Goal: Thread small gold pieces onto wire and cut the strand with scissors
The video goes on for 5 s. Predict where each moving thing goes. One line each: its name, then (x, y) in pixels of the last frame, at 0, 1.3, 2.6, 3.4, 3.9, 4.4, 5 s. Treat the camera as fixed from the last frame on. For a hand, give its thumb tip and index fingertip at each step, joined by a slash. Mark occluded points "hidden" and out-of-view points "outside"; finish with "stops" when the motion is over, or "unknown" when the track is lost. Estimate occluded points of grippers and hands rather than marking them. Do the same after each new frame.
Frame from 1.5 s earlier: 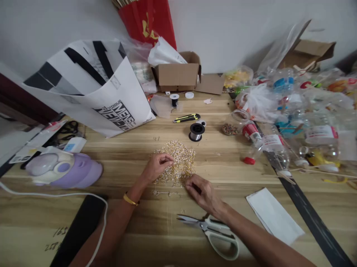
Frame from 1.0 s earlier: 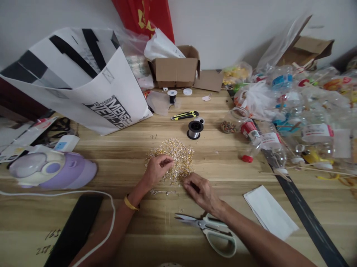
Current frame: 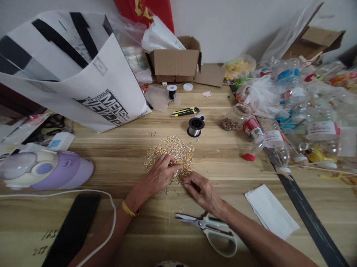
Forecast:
left hand: (173, 170)/(184, 167) (164, 157)/(169, 155) (157, 154)/(159, 154) (166, 159)/(166, 160) stops

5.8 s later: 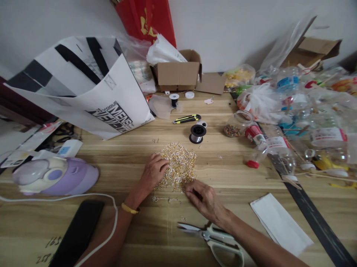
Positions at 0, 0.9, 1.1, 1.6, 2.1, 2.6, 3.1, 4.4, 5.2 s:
small gold bead: hidden hidden hidden (172, 164) (182, 173) (185, 180) (185, 183) (188, 184) (188, 185)
left hand: (168, 164)/(171, 165) (171, 162)/(171, 164) (170, 161)/(171, 164) (173, 166)/(172, 166) (182, 175)/(182, 173) (183, 182)/(184, 179) (186, 185)/(184, 184) (188, 188)/(189, 188) (186, 187)/(188, 187)

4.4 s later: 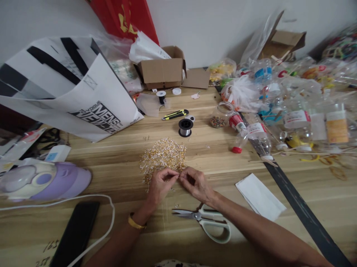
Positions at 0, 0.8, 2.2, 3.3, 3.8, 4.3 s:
left hand: (178, 177)/(180, 177) (177, 176)/(179, 177) (177, 176)/(179, 177) (173, 176)/(175, 176) stops

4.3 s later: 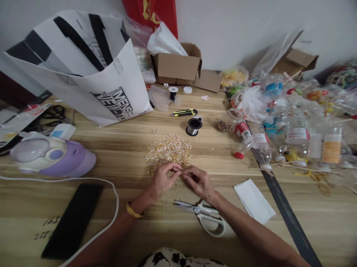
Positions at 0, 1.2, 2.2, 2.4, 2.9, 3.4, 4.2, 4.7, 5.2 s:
left hand: (178, 172)/(181, 171) (178, 172)/(182, 173) (182, 172)/(182, 177) (183, 172)/(182, 175) (181, 172)/(180, 175) (177, 168)/(177, 172) (153, 152)/(155, 152) (147, 148)/(148, 149) (160, 163)/(160, 166)

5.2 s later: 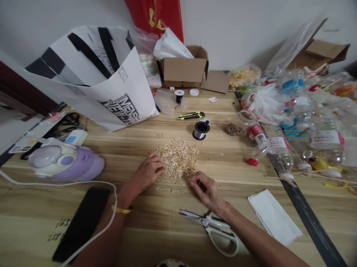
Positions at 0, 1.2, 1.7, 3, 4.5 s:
left hand: (165, 170)/(165, 172) (155, 159)/(157, 159) (148, 166)/(152, 169) (156, 157)/(160, 155) (168, 170)/(168, 160)

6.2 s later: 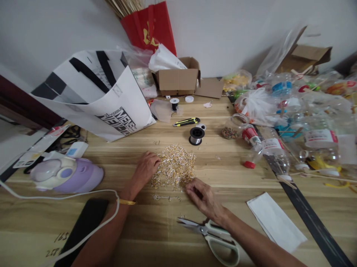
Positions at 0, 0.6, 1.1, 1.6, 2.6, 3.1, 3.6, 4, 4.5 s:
small gold bead: hidden hidden (165, 162) (186, 183) (186, 184) (186, 185) stops
left hand: (161, 162)/(160, 165) (161, 162)/(161, 165) (164, 162)/(164, 164) (186, 185)/(185, 185) (186, 187)/(186, 187) stops

